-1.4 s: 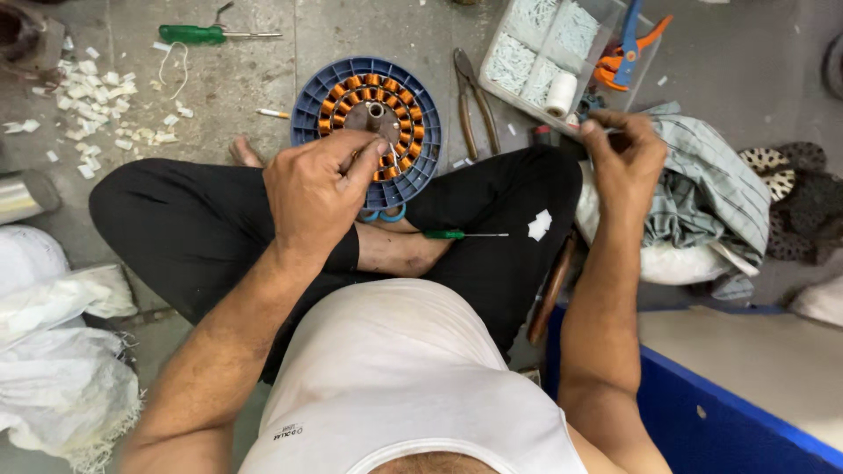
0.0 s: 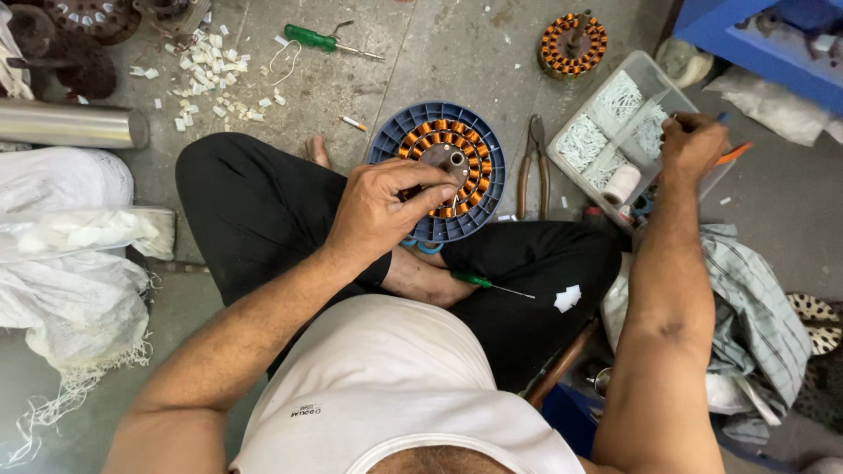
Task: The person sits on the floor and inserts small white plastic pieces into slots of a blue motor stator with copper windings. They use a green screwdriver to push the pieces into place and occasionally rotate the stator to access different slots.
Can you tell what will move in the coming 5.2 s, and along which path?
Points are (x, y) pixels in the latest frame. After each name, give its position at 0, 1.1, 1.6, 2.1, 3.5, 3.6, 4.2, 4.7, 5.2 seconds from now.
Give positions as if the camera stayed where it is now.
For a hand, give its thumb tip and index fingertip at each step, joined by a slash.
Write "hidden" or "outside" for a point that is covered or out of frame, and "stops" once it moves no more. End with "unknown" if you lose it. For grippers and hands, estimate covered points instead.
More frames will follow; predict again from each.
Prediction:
small thin white insulating sleeve: hidden (480, 185) (473, 183) (470, 184) (467, 175) (467, 175) (466, 175) (463, 175) hidden
right hand: (668, 121)/(678, 110) (480, 194)/(496, 166) (473, 190)/(483, 167) (472, 191)/(485, 169) (468, 187)/(480, 165) (468, 186)/(478, 166) (466, 184)/(478, 164) stops

